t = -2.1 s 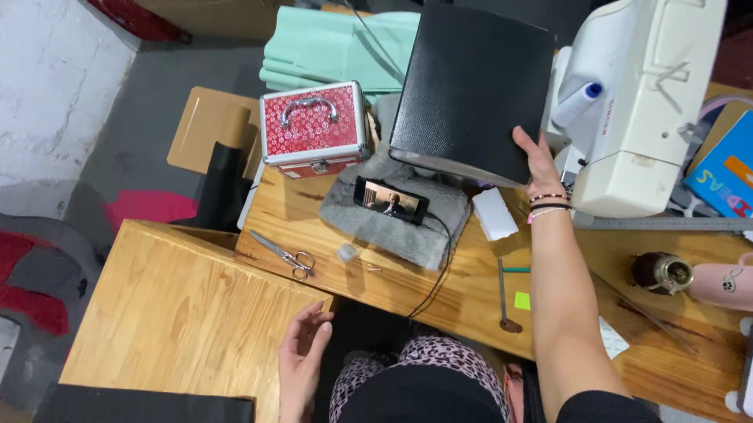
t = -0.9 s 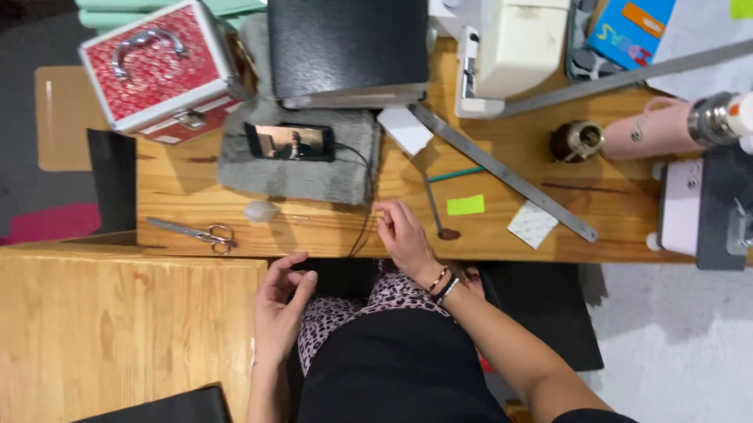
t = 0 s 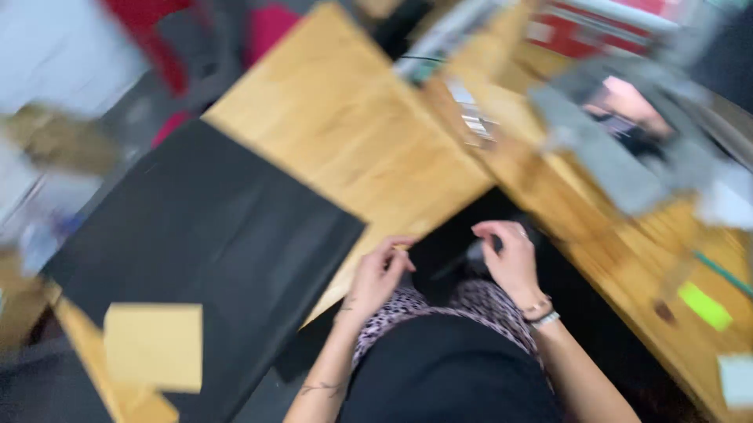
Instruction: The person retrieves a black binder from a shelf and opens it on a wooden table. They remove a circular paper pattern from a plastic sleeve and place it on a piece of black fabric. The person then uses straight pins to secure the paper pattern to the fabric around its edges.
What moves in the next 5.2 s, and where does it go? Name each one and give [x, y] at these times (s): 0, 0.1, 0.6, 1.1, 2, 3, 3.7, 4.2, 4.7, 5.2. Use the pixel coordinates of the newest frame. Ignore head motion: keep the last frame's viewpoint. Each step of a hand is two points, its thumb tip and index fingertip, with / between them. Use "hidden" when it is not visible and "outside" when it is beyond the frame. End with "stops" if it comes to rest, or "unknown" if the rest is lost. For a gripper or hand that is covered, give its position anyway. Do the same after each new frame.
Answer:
circular tan paper pattern: [154, 347] [154, 347] [128, 359] [140, 367] [263, 313] [166, 307] [171, 313] [182, 328] [206, 320] [224, 249]
left hand: [403, 255]/[413, 242] [369, 268]/[374, 254] [221, 343]/[207, 331] [181, 349]/[171, 351] [238, 340]/[241, 331] [142, 321]/[152, 320] [134, 376]/[130, 352] [196, 368]/[206, 339] [196, 372]/[206, 343] [134, 366]/[131, 352]
right hand: [486, 238]/[474, 232] [442, 239]/[433, 236] [357, 278]/[351, 276] [377, 267]/[373, 273] [293, 274]/[296, 264] [218, 281]/[232, 282] [260, 263]/[266, 233] [225, 299]/[187, 270] [203, 259]/[204, 256] [240, 130]/[241, 125]

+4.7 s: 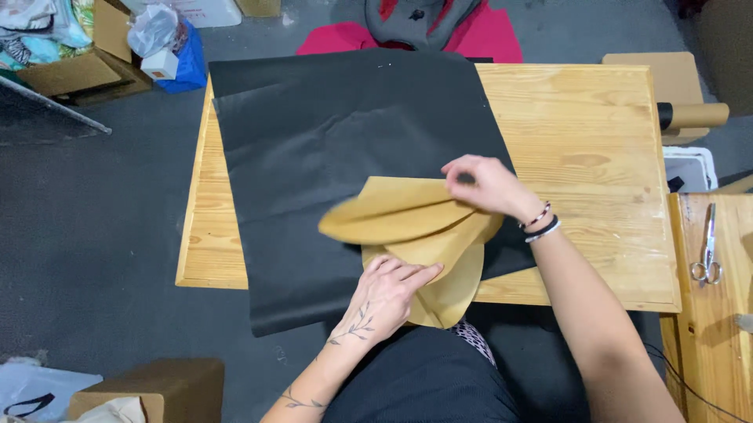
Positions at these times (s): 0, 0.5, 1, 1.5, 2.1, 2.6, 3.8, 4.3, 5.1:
circular tan paper pattern: [418, 241] [427, 185] [380, 175] [366, 170] [360, 169] [377, 175] [413, 185] [429, 185] [429, 185]
black fabric sheet: [359, 170] [359, 170] [359, 170] [359, 170] [359, 170] [359, 170] [359, 170] [254, 230] [285, 228]
left hand: [406, 283]/[439, 267] [333, 230]/[331, 215] [278, 205]/[272, 200] [273, 209]/[268, 206] [387, 262]/[380, 235] [413, 299]/[394, 246] [375, 295]/[366, 288] [346, 292]/[336, 307] [393, 301]/[384, 315]
right hand: [452, 189]/[450, 187] [524, 106]/[527, 102] [471, 166]/[499, 135] [439, 214]/[465, 191] [423, 264]/[438, 225] [433, 264]/[443, 229] [482, 259]/[485, 242] [526, 238]/[544, 231] [566, 247]/[577, 234]

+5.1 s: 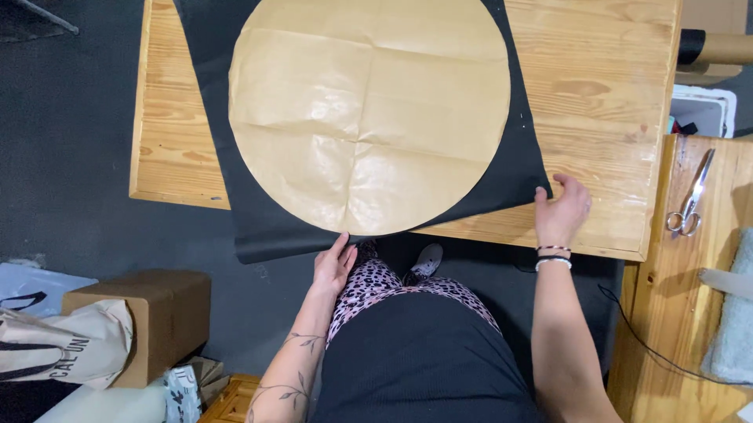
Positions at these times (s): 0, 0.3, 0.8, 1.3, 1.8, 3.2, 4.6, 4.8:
black fabric sheet: [226, 147] [226, 140] [229, 124] stops
left hand: [349, 233]/[340, 246] [370, 249]/[369, 256] [395, 200]/[373, 170] [399, 224]/[381, 176] [398, 231]/[384, 178] [396, 229]/[378, 178] [386, 226]/[386, 190] [395, 239]/[411, 221]
right hand: [538, 191]/[552, 178] [483, 190]/[486, 174] [451, 198]/[471, 167] [458, 200]/[481, 172] [459, 201]/[482, 173] [456, 204]/[476, 176] [408, 157]/[426, 121] [411, 159]/[428, 122]

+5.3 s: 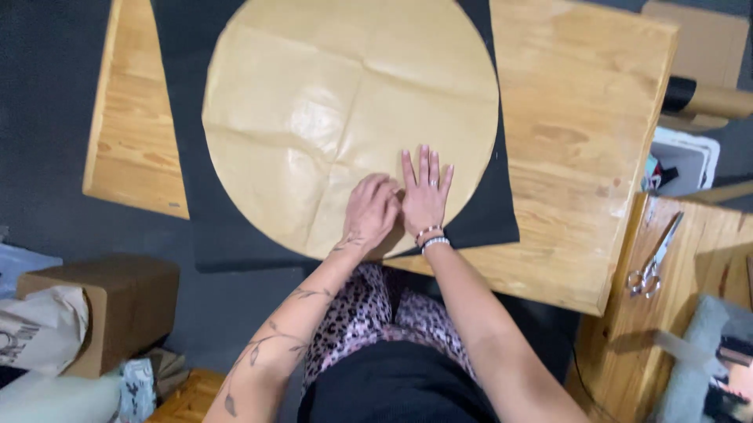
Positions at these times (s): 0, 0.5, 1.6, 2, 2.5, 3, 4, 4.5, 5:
left hand: [397, 199]/[399, 184] [393, 62]/[380, 27] [475, 133]/[495, 96] [499, 95]/[489, 40] [466, 34]/outside [464, 163]/[480, 135] [479, 252]/[492, 229] [442, 234]/[447, 214] [434, 216]/[435, 199]
right hand: [394, 189]/[404, 152] [389, 180]/[407, 143] [392, 183]/[412, 144] [397, 183]/[418, 147] [397, 185]/[417, 149] [400, 183]/[419, 168] [631, 356]/[639, 362] [581, 290]/[583, 292] [544, 234]/[546, 229]

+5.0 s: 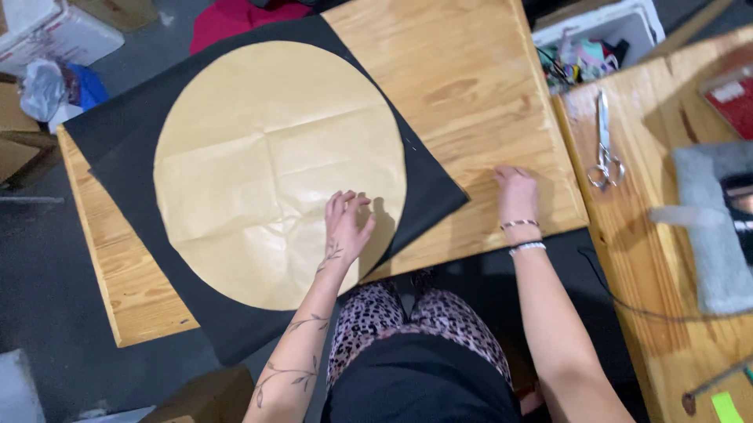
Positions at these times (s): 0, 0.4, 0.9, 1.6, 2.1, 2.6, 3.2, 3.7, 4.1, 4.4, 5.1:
left hand: [375, 218]/[368, 204] [374, 153]/[370, 141] [383, 118]/[373, 97] [371, 121]/[365, 94] [365, 119]/[364, 96] [364, 117]/[366, 97] [379, 117]/[374, 97] [387, 127]/[368, 85] [388, 126]/[377, 98] [385, 126]/[368, 97] [321, 147]/[295, 123]
right hand: [494, 177]/[493, 171] [497, 177]/[500, 175] [403, 119]/[401, 116] [389, 121]/[392, 116] [392, 118]/[393, 113] [386, 112]/[387, 109] [493, 159]/[502, 151] [485, 171]/[494, 169] [476, 152]/[478, 143] [405, 106]/[402, 108] [393, 91]/[389, 96]

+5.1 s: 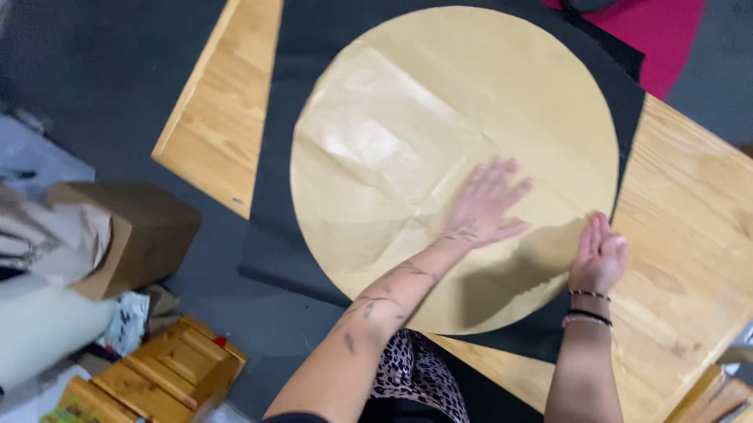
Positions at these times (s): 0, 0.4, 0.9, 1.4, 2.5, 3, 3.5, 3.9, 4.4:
circular tan paper pattern: [453, 170] [453, 170] [453, 170] [450, 172] [448, 190] stops
black fabric sheet: [278, 153] [278, 153] [278, 153] [298, 51] [305, 61] stops
straight pin: hidden hidden [594, 219] hidden hidden [282, 160] [281, 157] [281, 158] [286, 149]
left hand: [527, 227]/[527, 180] [344, 152]/[319, 118] [338, 150]/[307, 115] [303, 147]/[306, 120] [297, 155]/[301, 133] [282, 164]/[293, 132] [290, 165]/[299, 132] [285, 167]/[290, 135] [278, 166]/[289, 136]
right hand: [618, 236]/[609, 235] [617, 226]/[611, 224] [586, 225]/[586, 230] [566, 256]/[570, 253] [326, 167]/[332, 163] [298, 163]/[302, 161] [294, 163]/[299, 161] [297, 162]/[300, 160] [297, 156]/[300, 156]

